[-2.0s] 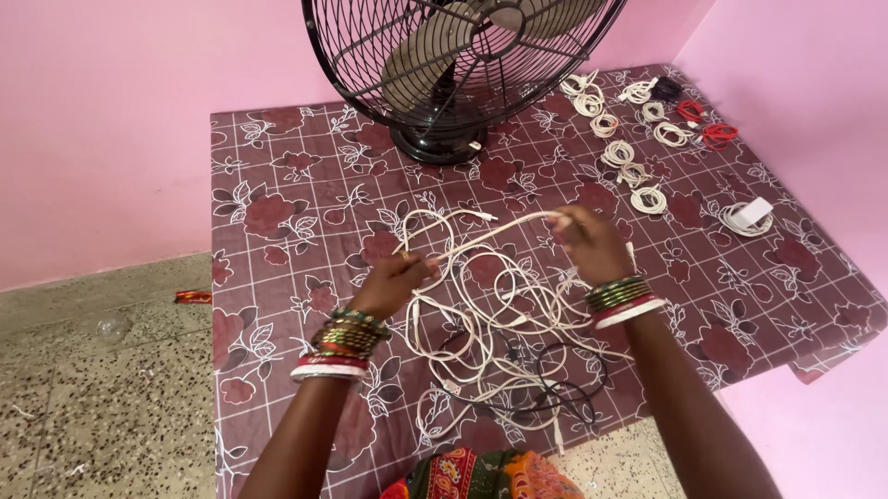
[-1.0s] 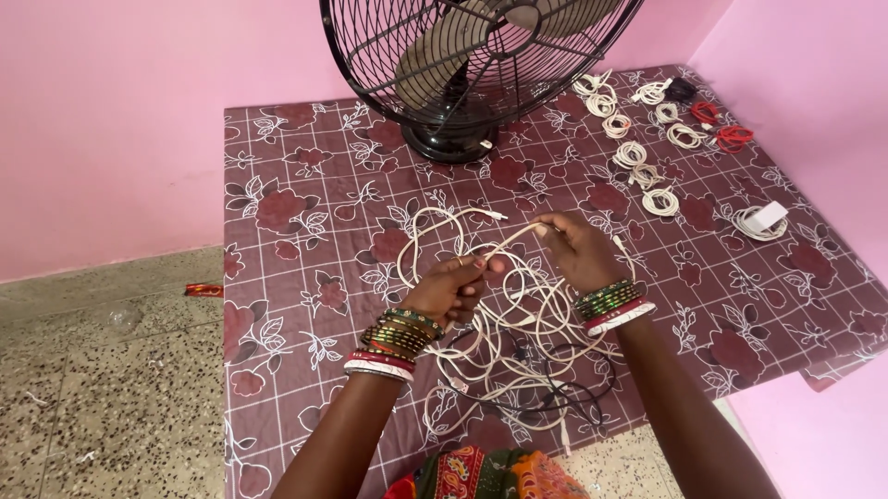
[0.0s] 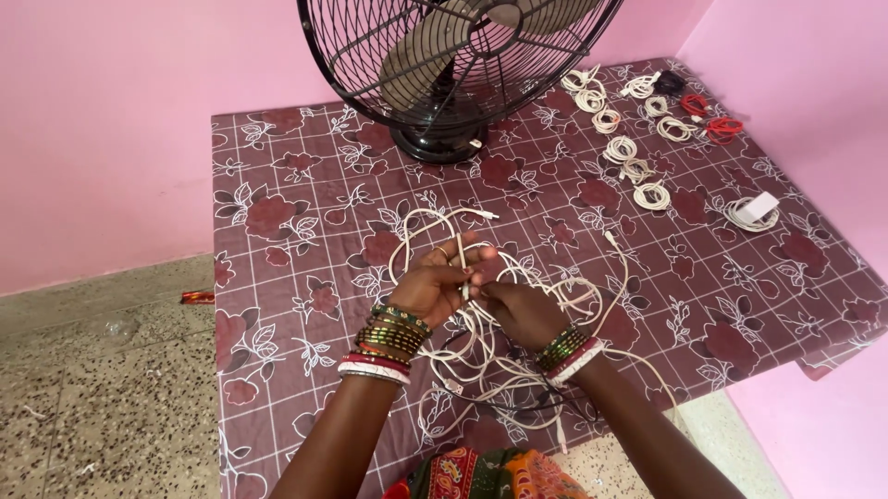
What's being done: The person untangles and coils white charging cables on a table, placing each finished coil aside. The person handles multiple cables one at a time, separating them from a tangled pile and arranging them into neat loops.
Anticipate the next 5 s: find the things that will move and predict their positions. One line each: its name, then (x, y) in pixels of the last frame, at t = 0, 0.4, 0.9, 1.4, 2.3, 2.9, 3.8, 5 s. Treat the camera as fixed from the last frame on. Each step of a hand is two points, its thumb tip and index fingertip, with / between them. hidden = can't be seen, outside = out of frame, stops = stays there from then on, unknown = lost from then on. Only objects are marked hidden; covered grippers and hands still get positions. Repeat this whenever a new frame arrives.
white charging cable: (465, 277) (459, 277) (458, 290) (482, 301) (473, 269) (447, 278) (482, 310) (449, 282)
left hand: (468, 269)/(475, 237) (456, 260)/(462, 226) (451, 271)/(460, 248) (472, 311)/(488, 319) (456, 252)/(480, 254) (435, 251)/(440, 238) (463, 315)/(476, 332) (415, 265)/(444, 274)
right hand: (481, 299)/(478, 296) (469, 317)/(478, 320) (475, 313)/(479, 319) (502, 291)/(501, 287) (491, 288)/(478, 293) (466, 323)/(470, 310) (512, 300)/(506, 300) (479, 313)/(472, 306)

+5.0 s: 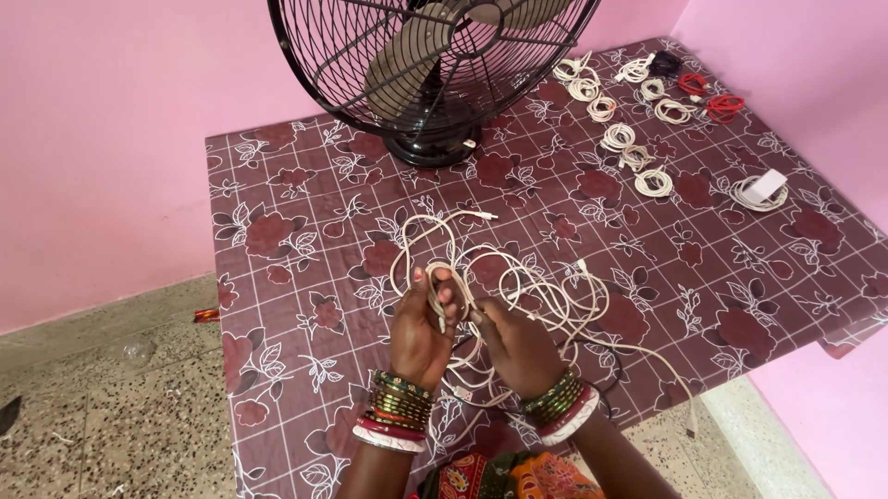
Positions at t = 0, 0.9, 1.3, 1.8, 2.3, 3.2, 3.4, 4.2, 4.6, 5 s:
white charging cable: (450, 287) (424, 302) (475, 321) (481, 324) (473, 315) (439, 301) (434, 308) (436, 323) (468, 341) (477, 346)
left hand: (413, 273)/(443, 280) (424, 287)/(438, 281) (463, 323)/(475, 343) (464, 318)/(479, 351) (440, 290)/(462, 320) (397, 284)/(420, 290) (404, 287)/(424, 280) (430, 313)/(439, 308) (456, 345)/(465, 351) (470, 351)/(468, 378)
right hand: (482, 316)/(475, 310) (471, 347)/(474, 352) (495, 325)/(493, 328) (497, 311)/(490, 322) (492, 295)/(483, 307) (476, 332)/(473, 321) (465, 342)/(471, 342) (465, 357)/(472, 355) (485, 342)/(488, 341) (488, 339)/(485, 338)

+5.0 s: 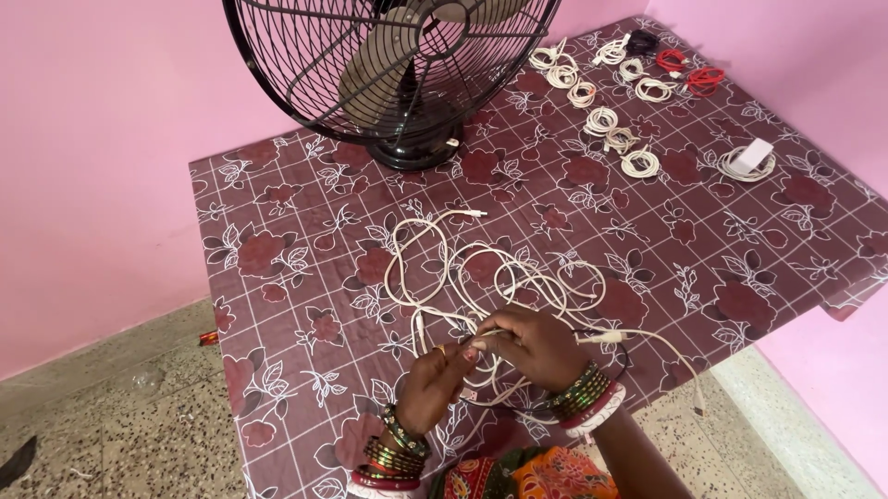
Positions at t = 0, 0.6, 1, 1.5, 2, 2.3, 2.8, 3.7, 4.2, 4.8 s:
white charging cable: (472, 347) (453, 355) (460, 360) (465, 359) (445, 346) (440, 342) (432, 337) (430, 331) (429, 331) (445, 342)
left hand: (466, 352)/(467, 379) (424, 335)/(429, 369) (429, 337)/(436, 368) (438, 336)/(442, 363) (417, 330)/(428, 348) (410, 328)/(422, 352) (404, 332)/(420, 345) (429, 323)/(430, 331) (433, 316)/(420, 350) (441, 326)/(448, 346)
right hand: (480, 340)/(478, 339) (515, 313)/(500, 304) (494, 314)/(483, 310) (489, 322)/(480, 323) (471, 321)/(476, 291) (452, 368)/(439, 350) (444, 361)/(442, 349) (539, 299)/(533, 287) (536, 304)/(528, 290) (552, 293)/(546, 282)

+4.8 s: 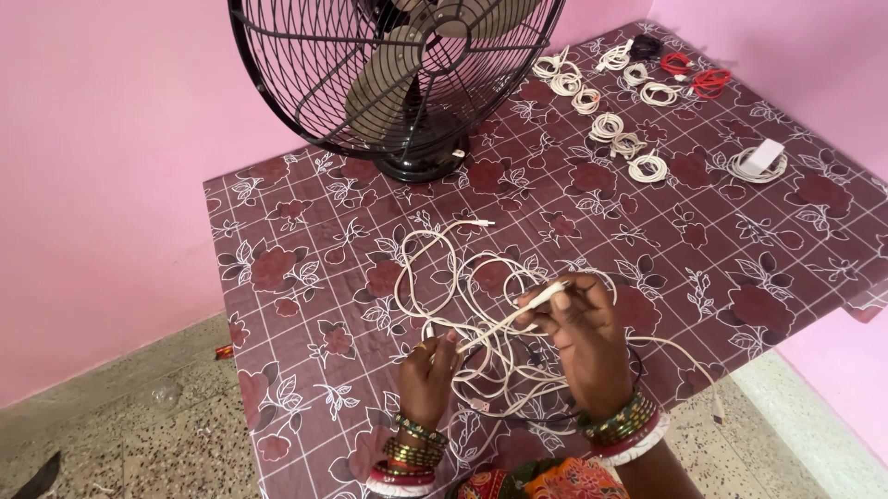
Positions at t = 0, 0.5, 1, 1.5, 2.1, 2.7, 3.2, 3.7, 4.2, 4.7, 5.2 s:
white charging cable: (455, 349) (451, 355) (459, 361) (467, 362) (483, 372) (457, 367) (461, 378) (441, 366) (421, 356) (446, 362) (446, 364)
left hand: (452, 333)/(460, 354) (427, 336)/(428, 365) (443, 340)/(447, 369) (445, 337)/(446, 370) (457, 339)/(461, 373) (423, 335)/(452, 355) (428, 343)/(442, 377) (402, 342)/(419, 371) (381, 332)/(398, 357) (423, 342)/(437, 365) (424, 340)/(437, 362)
right hand: (560, 298)/(553, 287) (547, 297)/(579, 266) (495, 330)/(490, 310) (506, 325)/(495, 316) (496, 336)/(485, 332) (477, 356)/(461, 347) (482, 357)/(473, 349) (453, 404)/(442, 390) (496, 387)/(495, 373) (469, 395)/(460, 371) (458, 402)/(469, 355)

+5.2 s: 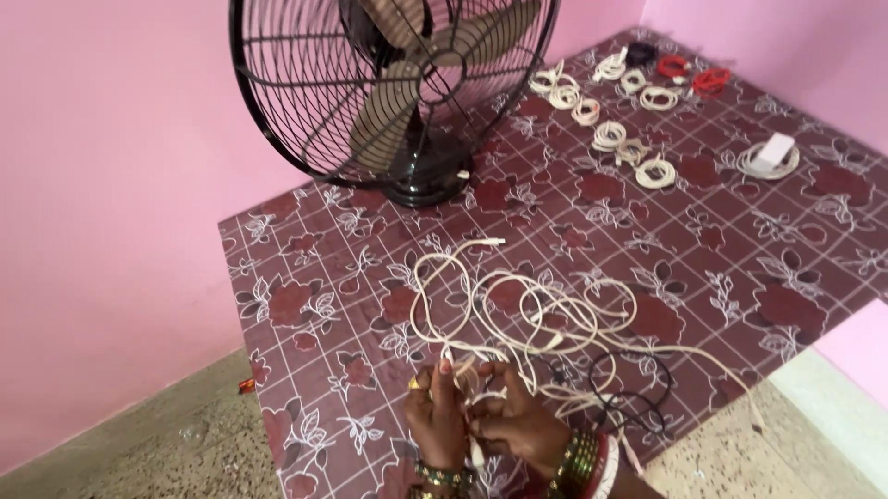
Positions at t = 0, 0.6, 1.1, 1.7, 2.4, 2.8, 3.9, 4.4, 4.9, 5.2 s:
white charging cable: (465, 388) (452, 390) (458, 388) (493, 396) (496, 404) (482, 399) (476, 392) (472, 381) (458, 378) (462, 383)
left hand: (440, 365)/(455, 386) (421, 363)/(435, 387) (420, 371)/(439, 392) (457, 375)/(470, 360) (503, 398)/(499, 387) (483, 385)/(488, 387) (472, 371)/(476, 385) (467, 367)/(467, 362) (450, 369)/(449, 359) (452, 368)/(442, 352)
right hand: (481, 427)/(487, 377) (479, 423)/(479, 423) (480, 413)/(478, 383) (508, 385)/(500, 377) (517, 390)/(508, 379) (517, 359)/(507, 351) (502, 375)/(501, 377) (488, 414)/(491, 353) (498, 374)/(490, 371) (506, 366)/(497, 364)

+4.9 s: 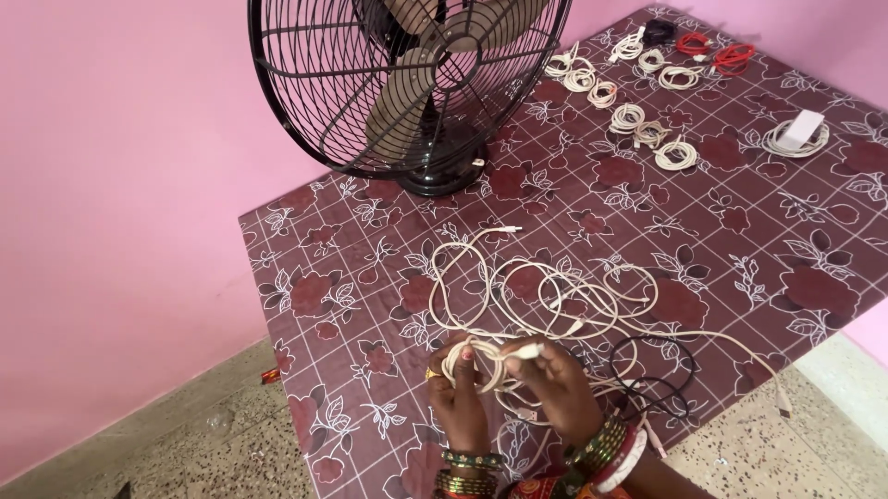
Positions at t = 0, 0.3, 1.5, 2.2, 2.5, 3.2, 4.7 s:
white charging cable: (475, 366) (479, 371) (514, 381) (506, 366) (508, 363) (514, 365) (527, 332)
left hand: (466, 357)/(465, 347) (469, 356)/(458, 341) (519, 366)/(514, 361) (496, 357)/(498, 355) (497, 355)/(504, 359) (490, 351)/(493, 336) (524, 350)/(511, 324)
right hand: (515, 362)/(506, 359) (522, 354)/(513, 352) (537, 352)/(532, 331) (517, 371)/(520, 341) (527, 370)/(521, 346) (524, 361)/(516, 339) (543, 329)/(550, 333)

